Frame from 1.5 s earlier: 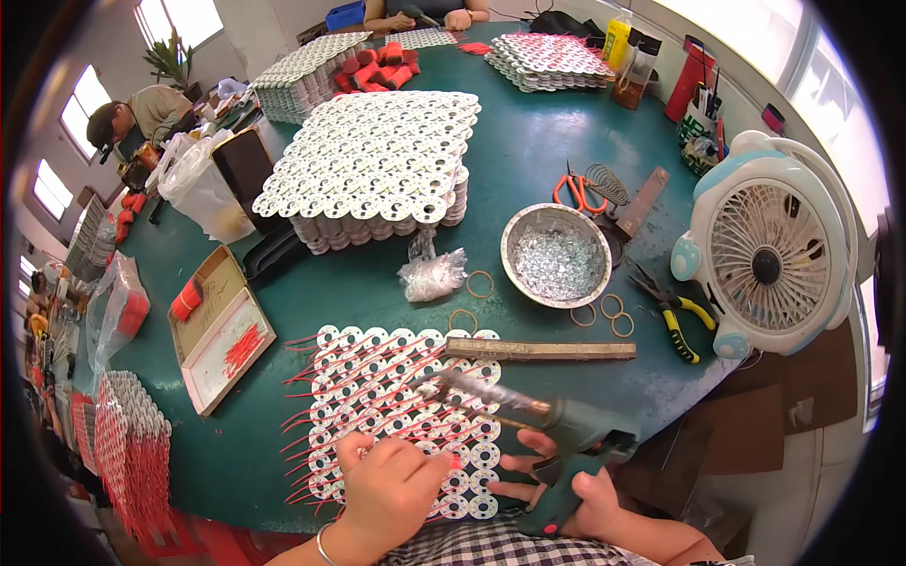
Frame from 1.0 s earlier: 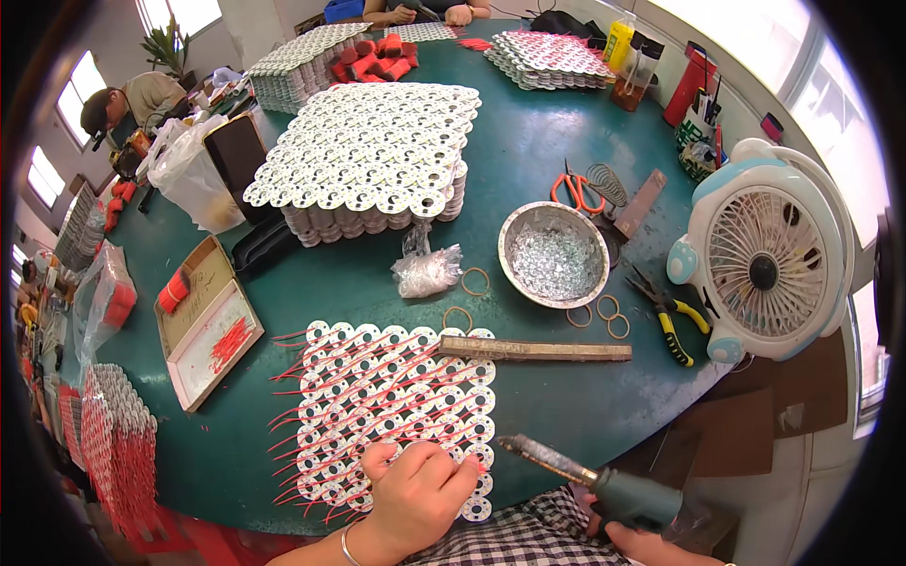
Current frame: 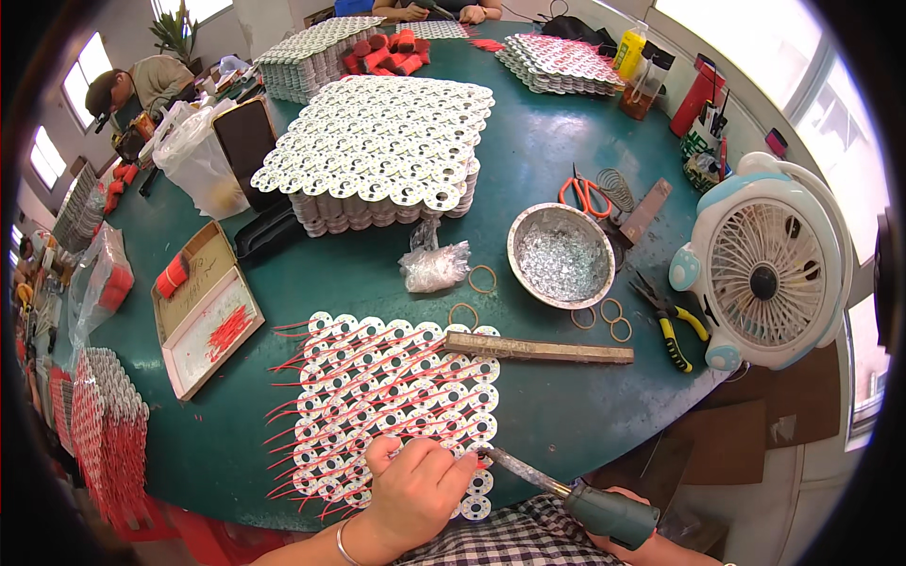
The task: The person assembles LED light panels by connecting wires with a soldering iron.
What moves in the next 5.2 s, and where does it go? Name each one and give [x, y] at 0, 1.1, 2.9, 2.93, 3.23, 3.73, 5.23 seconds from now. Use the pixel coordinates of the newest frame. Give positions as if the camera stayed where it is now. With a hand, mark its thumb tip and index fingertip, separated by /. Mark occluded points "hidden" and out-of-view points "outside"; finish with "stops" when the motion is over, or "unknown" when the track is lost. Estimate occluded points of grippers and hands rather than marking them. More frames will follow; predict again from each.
green soldering gun: [606, 512] [612, 520] [603, 528] [609, 527] [635, 510] [609, 530] [604, 535]
bunch of short red wires: [474, 457] [484, 469] [472, 476] [472, 477] [472, 487] [480, 491] [469, 506]
left hand: [474, 473]/[470, 463] [469, 477]/[475, 473] [458, 493]/[465, 487] [458, 493]/[465, 487] [455, 493]/[463, 487] [467, 500]/[473, 495] [458, 515]/[460, 509]
right hand: [585, 528]/[589, 496] [586, 531]/[589, 504] [582, 549]/[584, 520] [583, 549]/[585, 518] [611, 533]/[595, 508] [584, 552]/[589, 526] [584, 557]/[586, 533]

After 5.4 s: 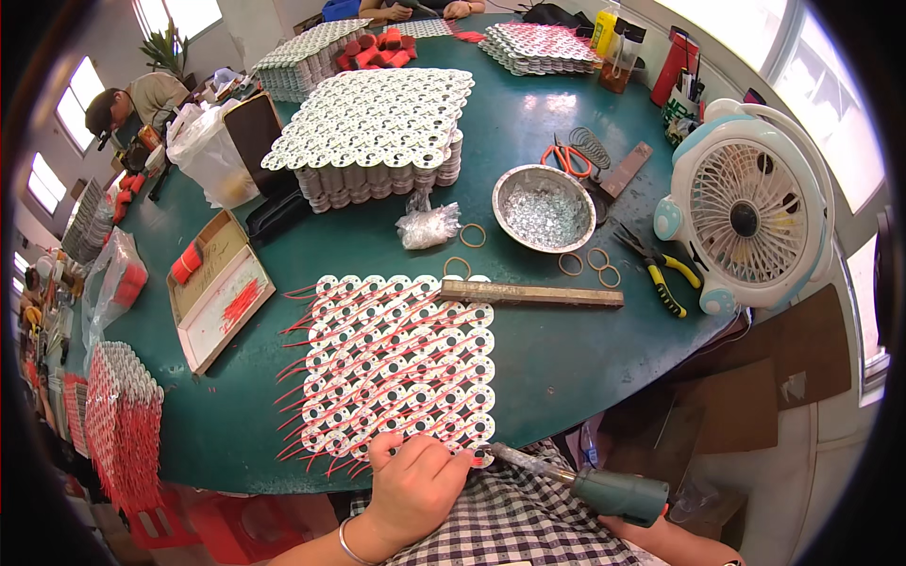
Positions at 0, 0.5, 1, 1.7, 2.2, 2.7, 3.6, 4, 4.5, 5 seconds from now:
green soldering gun: [616, 494] [649, 469] [647, 477] [622, 496] [629, 487] [622, 499] [552, 334] [561, 330] [619, 310] [605, 259]
bunch of short red wires: [474, 458] [473, 456] [483, 471] [483, 463] [483, 463] [484, 462] [478, 466] [381, 457] [366, 384] [428, 457]
left hand: [459, 466]/[469, 460] [459, 464]/[468, 460] [464, 477]/[471, 468] [473, 470]/[474, 467] [474, 472]/[472, 466] [475, 471]/[472, 465] [464, 478]/[466, 467] [382, 462]/[383, 458] [371, 398]/[369, 391] [439, 478]/[427, 433]
right hand: [594, 519]/[593, 493] [618, 500]/[610, 477] [628, 504]/[615, 477] [604, 522]/[601, 496] [608, 516]/[603, 491] [604, 518]/[601, 499] [557, 387]/[519, 341] [559, 375]/[524, 328] [624, 343]/[587, 304] [614, 284]/[576, 251]

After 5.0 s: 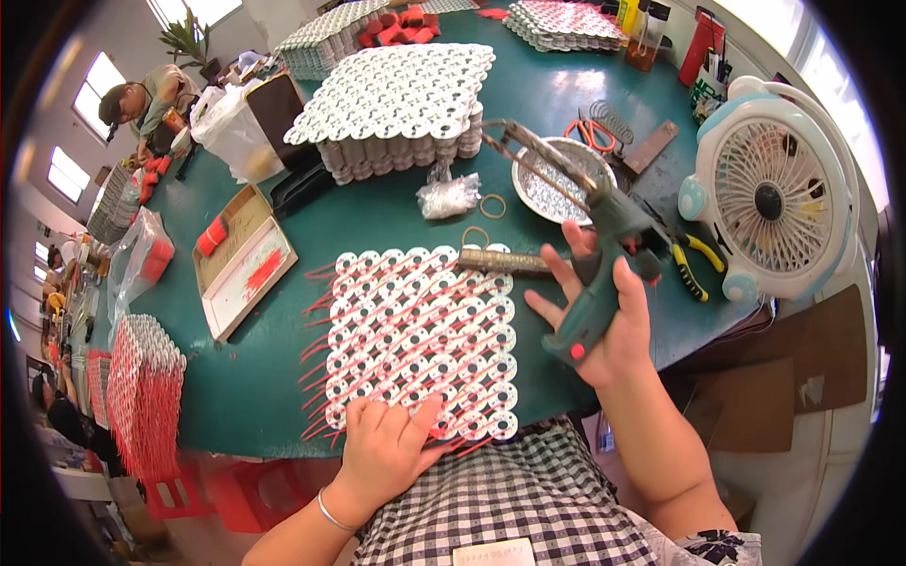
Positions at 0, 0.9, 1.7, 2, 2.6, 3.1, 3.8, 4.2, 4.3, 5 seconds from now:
green soldering gun: [617, 233] [652, 240] [654, 238] [654, 232] [656, 238] [661, 246] [654, 255] [656, 251] stops
white LED panel with red wires: [422, 344] [373, 384] [58, 334] [134, 365] [132, 368] [141, 359] stops
white LED panel: [398, 92] [398, 92] [398, 92] [398, 92] [398, 92] [398, 92] [400, 93] [364, 129] [357, 254] [403, 344]
bunch of short red wires: [436, 429] [352, 458] hidden hidden hidden hidden [372, 155] [283, 231] [302, 379] hidden
left hand: [447, 451]/[436, 405] [337, 452]/[341, 441] [67, 389]/[59, 378] [111, 395]/[112, 395] [125, 404]/[120, 385] [156, 358]/[144, 341] [355, 153]/[359, 135] [264, 203]/[264, 181] [286, 341]/[280, 327] outside
right hand: [625, 259]/[589, 225] [651, 263]/[630, 236] [652, 250]/[625, 231] [651, 251]/[627, 231] [653, 254]/[628, 234] [659, 256]/[636, 236] [654, 268]/[632, 250] [653, 269]/[633, 252] [647, 265]/[627, 247] [646, 258]/[625, 243]

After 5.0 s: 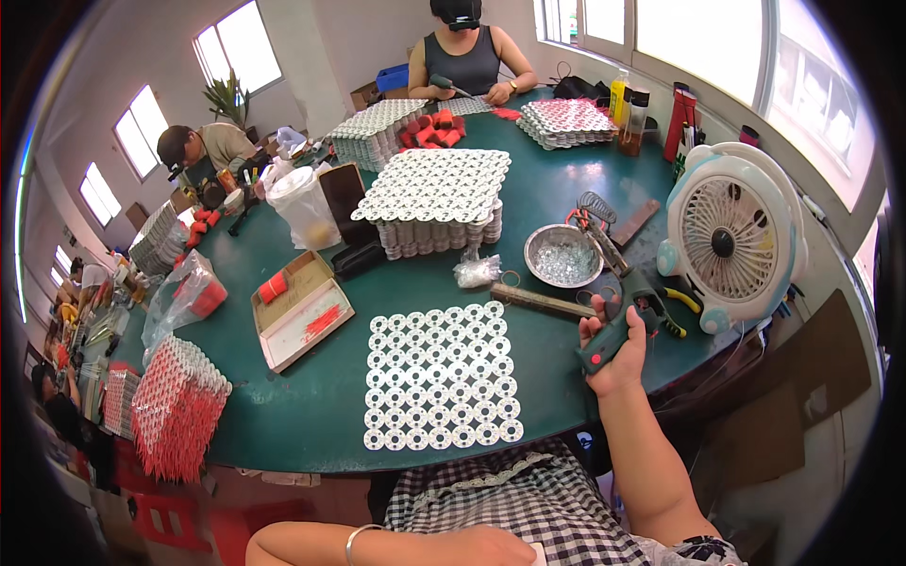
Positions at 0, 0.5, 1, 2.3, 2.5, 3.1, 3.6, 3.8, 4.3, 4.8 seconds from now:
green soldering gun: [636, 300] [635, 300] [632, 294] [673, 325] [675, 324] [669, 321] [668, 319] [671, 319] [665, 317] [661, 306]
long brown metal bar: [555, 306] [555, 306] [555, 306] [555, 306] [563, 311] [562, 345] [562, 351] [569, 346] stops
bunch of short red wires: hidden hidden hidden [501, 348] [511, 311] [512, 380] [490, 399] [491, 336] [509, 294] [487, 334]
left hand: outside outside outside [500, 360]/[503, 347] [508, 316]/[510, 295] [514, 378]/[510, 359] [498, 398]/[497, 370] [502, 340]/[500, 321] [501, 295]/[505, 281] [491, 336]/[489, 321]
right hand: [632, 308]/[615, 299] [632, 311]/[616, 301] [631, 306]/[615, 297] [662, 337]/[647, 319] [671, 338]/[653, 320] [668, 332]/[649, 317] [665, 332]/[646, 317] [668, 333]/[649, 318] [662, 331]/[643, 316] [658, 322]/[641, 309]

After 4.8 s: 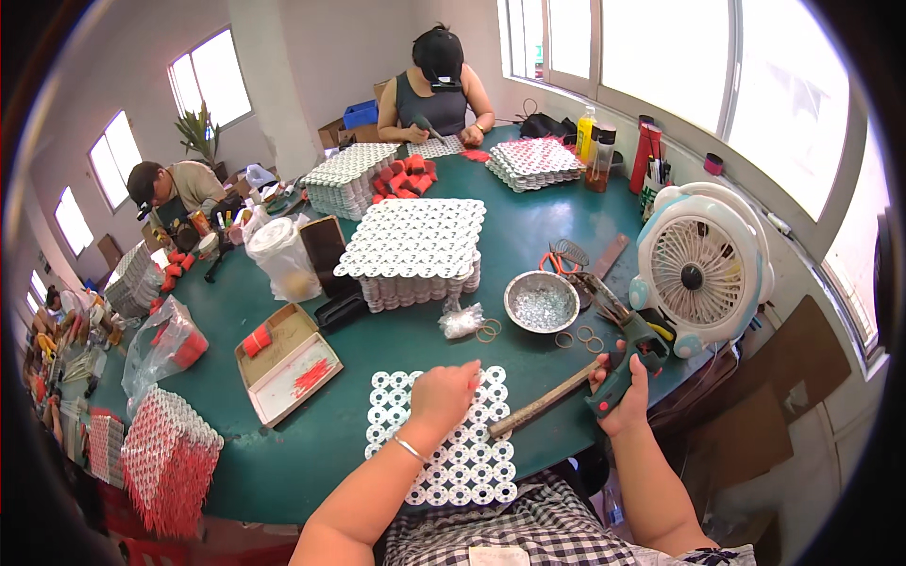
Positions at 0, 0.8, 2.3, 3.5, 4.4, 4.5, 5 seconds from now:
green soldering gun: [637, 340] [646, 352] [503, 392] [496, 369] [502, 337] [513, 311] [497, 373]
bunch of short red wires: [474, 379] [389, 413] [470, 432] [464, 428] [358, 410] [363, 400] [375, 390]
left hand: [478, 380]/[475, 366] [382, 406]/[395, 418] [468, 434]/[483, 433] [457, 433]/[467, 430] [361, 416]/[362, 410] [360, 408]/[361, 401] [373, 400]/[374, 393]
right hand: [635, 354]/[619, 343] [644, 366]/[628, 355] [496, 419]/[484, 397] [491, 395]/[471, 372] [515, 361]/[498, 324] [515, 350]/[501, 308] [487, 397]/[481, 381]

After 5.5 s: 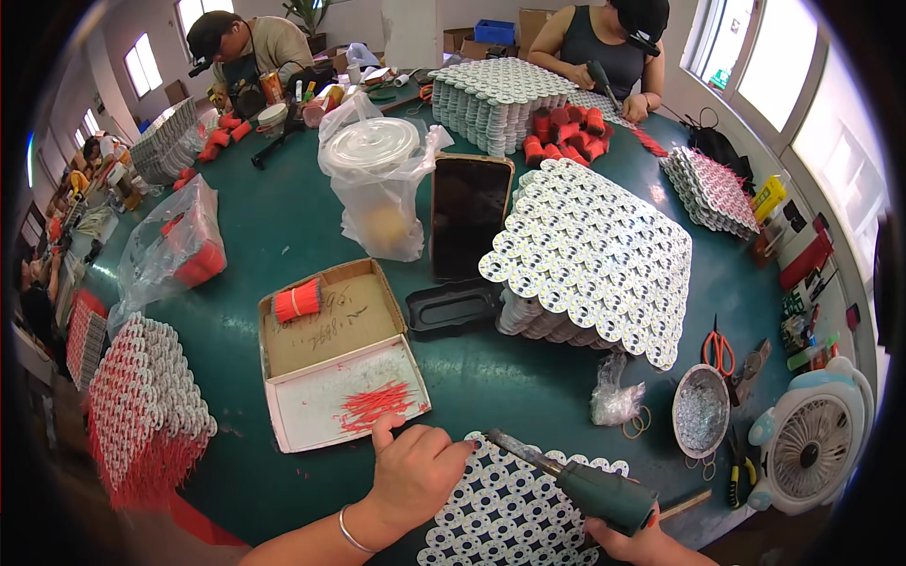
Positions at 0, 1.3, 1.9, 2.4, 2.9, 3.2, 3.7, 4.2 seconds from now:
green soldering gun: [602, 494] [618, 501] [597, 507] [634, 506] [605, 523] [596, 523] [584, 525] [609, 528]
bunch of short red wires: [467, 446] [470, 445] [474, 453] [469, 450] [454, 462] [457, 464] stops
left hand: [456, 455]/[465, 451] [458, 456]/[466, 451] [464, 463]/[472, 459] [463, 462]/[470, 458] [444, 477]/[457, 471] [448, 476]/[459, 471] stops
right hand: [591, 516]/[590, 488] [596, 523]/[598, 504] [588, 531]/[592, 511] [604, 531]/[603, 518] [588, 543]/[590, 528] [582, 543]/[585, 525] [574, 546]/[577, 525] [589, 548]/[594, 527]

